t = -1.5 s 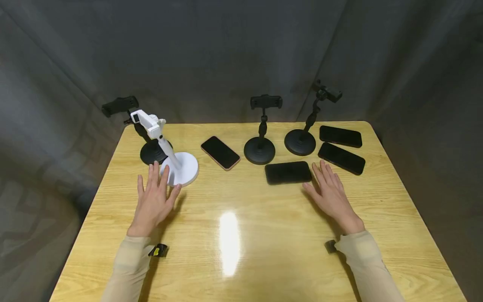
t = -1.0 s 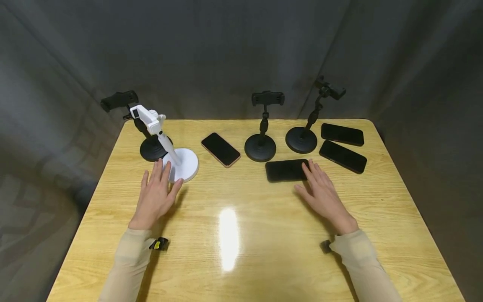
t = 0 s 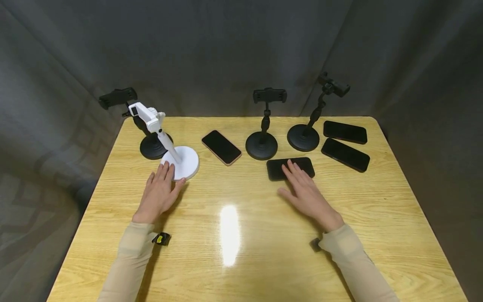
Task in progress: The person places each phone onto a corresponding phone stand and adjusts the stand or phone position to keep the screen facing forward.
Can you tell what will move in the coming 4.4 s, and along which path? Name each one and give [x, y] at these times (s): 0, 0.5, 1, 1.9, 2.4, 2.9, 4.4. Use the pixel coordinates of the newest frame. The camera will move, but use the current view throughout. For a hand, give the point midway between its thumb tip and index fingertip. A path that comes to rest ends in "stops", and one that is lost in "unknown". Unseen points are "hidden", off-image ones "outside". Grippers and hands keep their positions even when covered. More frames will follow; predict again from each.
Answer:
white phone stand: [165, 141] [167, 142] [178, 148] [210, 163] [230, 168] [244, 170] [299, 183]
left hand: [178, 172] [180, 174] [192, 181] [223, 199] [241, 204] [256, 211] [283, 220]

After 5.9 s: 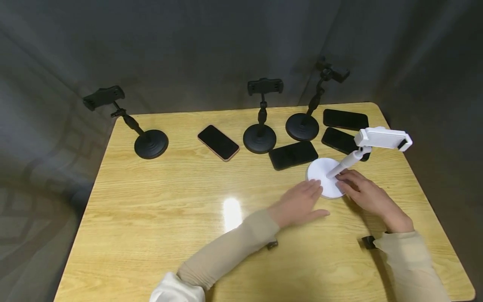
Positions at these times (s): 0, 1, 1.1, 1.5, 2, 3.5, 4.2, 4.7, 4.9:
white phone stand: [349, 160] [358, 153] [358, 152] [355, 151] [340, 142] stops
black smartphone: [294, 155] [293, 154] [292, 154] [286, 162] [276, 174] [267, 184] [265, 177] [269, 173] [272, 174]
left hand: [329, 201] [311, 168] [308, 168] [299, 178] [288, 189] [259, 189] [258, 181] [260, 175] [262, 176]
right hand: [341, 182] [342, 166] [341, 166] [340, 165] [327, 158] [313, 176] [297, 169] [288, 159] [287, 160]

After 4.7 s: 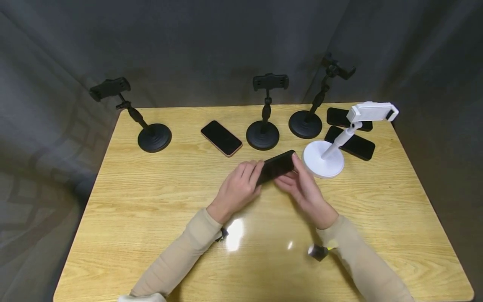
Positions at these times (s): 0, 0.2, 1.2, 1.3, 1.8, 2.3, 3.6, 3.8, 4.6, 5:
black smartphone: [274, 168] [277, 168] [281, 173] [280, 174] [279, 179] [278, 184] [309, 178] [331, 169] [382, 140] [386, 123]
left hand: [263, 171] [265, 172] [277, 180] [275, 177] [276, 189] [278, 197] [298, 188] [304, 173] [337, 124] [359, 113]
right hand: [291, 156] [291, 157] [297, 153] [296, 154] [288, 163] [284, 170] [315, 163] [339, 152] [397, 120] [399, 101]

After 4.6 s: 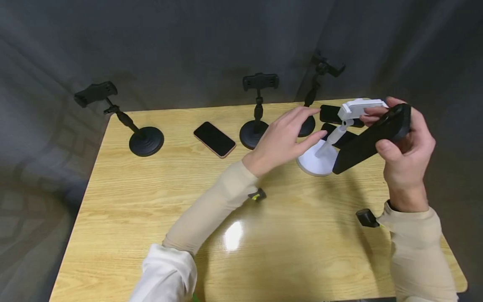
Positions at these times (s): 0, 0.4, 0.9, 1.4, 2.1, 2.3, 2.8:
black smartphone: [372, 138] [376, 121] [378, 111] [380, 108] [370, 100] stops
left hand: [328, 122] [350, 111] [356, 110] [356, 109] [352, 111] [351, 112] [347, 113]
right hand: [386, 118] [388, 98] [388, 88] [387, 81] [378, 75] stops

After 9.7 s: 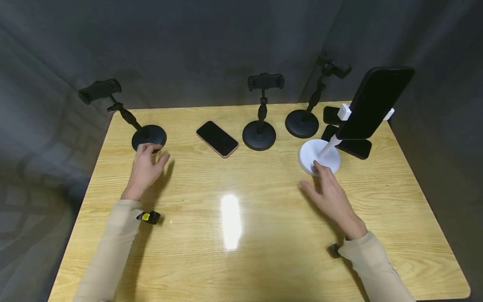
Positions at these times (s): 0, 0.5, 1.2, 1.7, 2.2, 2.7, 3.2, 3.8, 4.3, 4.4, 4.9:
black phone stand: [128, 116] [128, 116] [127, 120] [135, 131] [149, 142] [163, 150] [180, 157] [197, 162] [218, 163] [224, 163] [245, 158]
left hand: [164, 151] [147, 147] [147, 149] [153, 159] [164, 169] [177, 177] [191, 183] [206, 188] [223, 188] [227, 188] [244, 184]
right hand: [313, 173] [312, 175] [309, 176] [302, 174] [299, 176] [296, 176] [290, 178] [279, 182] [272, 185] [270, 186] [262, 188]

